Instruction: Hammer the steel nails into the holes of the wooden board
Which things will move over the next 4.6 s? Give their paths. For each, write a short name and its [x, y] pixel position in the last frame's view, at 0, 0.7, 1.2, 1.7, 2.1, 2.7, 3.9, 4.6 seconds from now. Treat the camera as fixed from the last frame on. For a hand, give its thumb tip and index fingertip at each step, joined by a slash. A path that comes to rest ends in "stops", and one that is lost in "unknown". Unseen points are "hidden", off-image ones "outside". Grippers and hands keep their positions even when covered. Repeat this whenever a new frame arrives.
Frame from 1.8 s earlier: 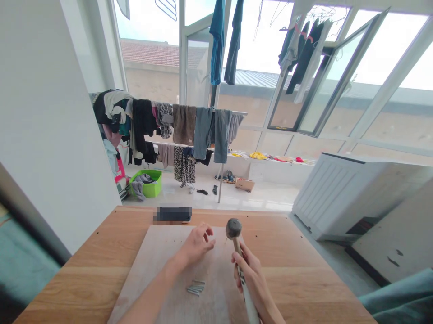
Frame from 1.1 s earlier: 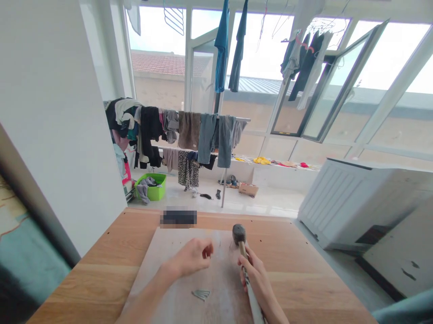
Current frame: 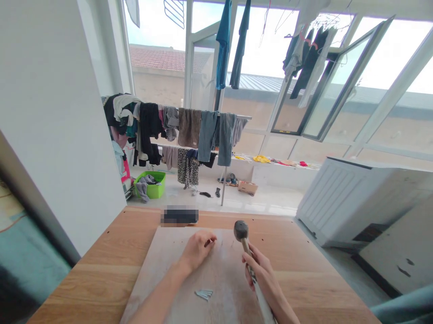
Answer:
rubber mallet: [249, 260] [220, 265] [223, 265] [228, 263] [227, 265] [238, 289] [219, 264] [216, 264]
left hand: [212, 244]/[217, 244] [208, 246]/[215, 243] [208, 248]/[215, 242] [207, 303]/[207, 290] [202, 299]/[206, 300] [202, 243]/[207, 239] stops
right hand: [242, 252]/[242, 252] [217, 259]/[213, 252] [218, 258]/[215, 253] [222, 257]/[220, 251] [222, 257]/[220, 251] [233, 288]/[229, 281] [213, 254]/[211, 257] [210, 257]/[208, 252]

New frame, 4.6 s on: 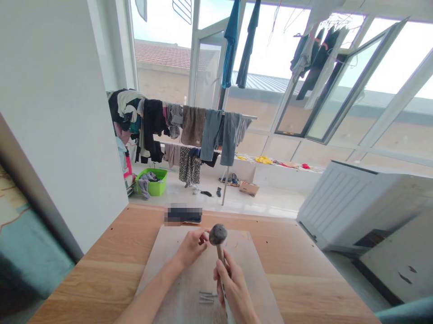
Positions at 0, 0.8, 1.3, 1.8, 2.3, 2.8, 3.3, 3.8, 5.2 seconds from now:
rubber mallet: [222, 265] [229, 264] [229, 263] [225, 264] [222, 263] [216, 264] [213, 265] [221, 262] [227, 262]
steel nail: hidden hidden [206, 267] [201, 236] [201, 237] [200, 239] [199, 240] hidden [200, 241]
left hand: [208, 244]/[214, 236] [203, 291]/[206, 281] [203, 275]/[207, 272] [202, 239]/[203, 240] [201, 240]/[203, 241] [202, 242]/[205, 232] [202, 242]/[205, 232] [199, 245]/[201, 234] [194, 237]/[194, 238]
right hand: [217, 258]/[213, 252] [225, 255]/[221, 253] [224, 254]/[223, 259] [218, 263]/[218, 262] [216, 258]/[218, 249] [214, 259]/[208, 248] [210, 262]/[205, 251] [219, 257]/[213, 248] [222, 255]/[218, 252]

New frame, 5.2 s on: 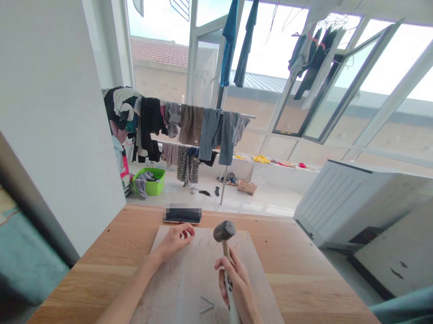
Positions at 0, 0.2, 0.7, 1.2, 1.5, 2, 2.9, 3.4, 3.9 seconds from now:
rubber mallet: [227, 263] [226, 262] [222, 262] [204, 261] [201, 264] [202, 264] [224, 260] [220, 260] [210, 262]
left hand: [194, 238]/[194, 238] [193, 239]/[193, 239] [191, 243]/[194, 243] [190, 243]/[196, 239] [190, 242]/[192, 241] [191, 243]/[193, 240] [206, 307]/[208, 307] [186, 235]/[187, 236] [186, 240]/[188, 239]
right hand: [223, 255]/[218, 252] [222, 256]/[217, 251] [219, 259]/[214, 249] [200, 257]/[196, 246] [197, 260]/[195, 249] [198, 259]/[196, 249] [222, 251]/[217, 256] [217, 252]/[211, 249] [206, 256]/[201, 248]

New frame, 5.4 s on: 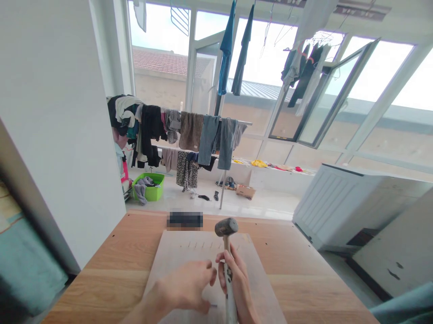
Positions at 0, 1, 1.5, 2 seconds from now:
rubber mallet: [227, 259] [223, 259] [215, 262] [194, 261]
steel nail: [213, 305] [181, 241] stops
left hand: [206, 305]/[211, 291] [183, 242]/[182, 242] stops
right hand: [225, 250]/[220, 255] [221, 252]/[215, 256] [213, 255]/[207, 252] [190, 254]/[188, 244]

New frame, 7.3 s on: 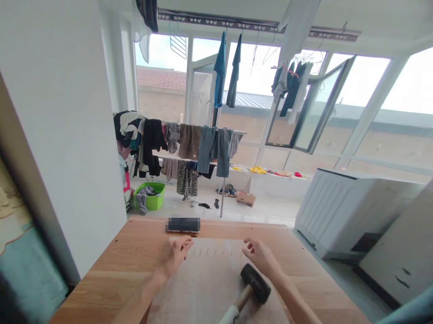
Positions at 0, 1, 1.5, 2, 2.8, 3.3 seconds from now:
left hand: [192, 242]/[194, 243] [205, 246]/[208, 244] [216, 250]/[219, 250] [216, 249]/[218, 248] [206, 268]/[210, 267] [204, 269]/[210, 263]
right hand: [243, 248]/[243, 245] [222, 247]/[229, 253] [220, 247]/[228, 258] [220, 249]/[219, 260] [208, 268]/[207, 280] [208, 268]/[203, 274]

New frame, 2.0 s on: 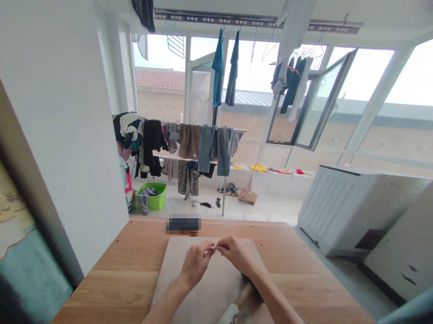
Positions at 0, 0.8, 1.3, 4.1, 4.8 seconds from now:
wooden board: [214, 283] [214, 283] [214, 283] [214, 283] [189, 302]
left hand: [215, 248]/[218, 247] [206, 267]/[210, 265] [204, 268]/[211, 262] [54, 321]/[54, 310] outside/[122, 317]
right hand: [219, 248]/[219, 258] [208, 267]/[207, 279] [208, 267]/[203, 273] unknown

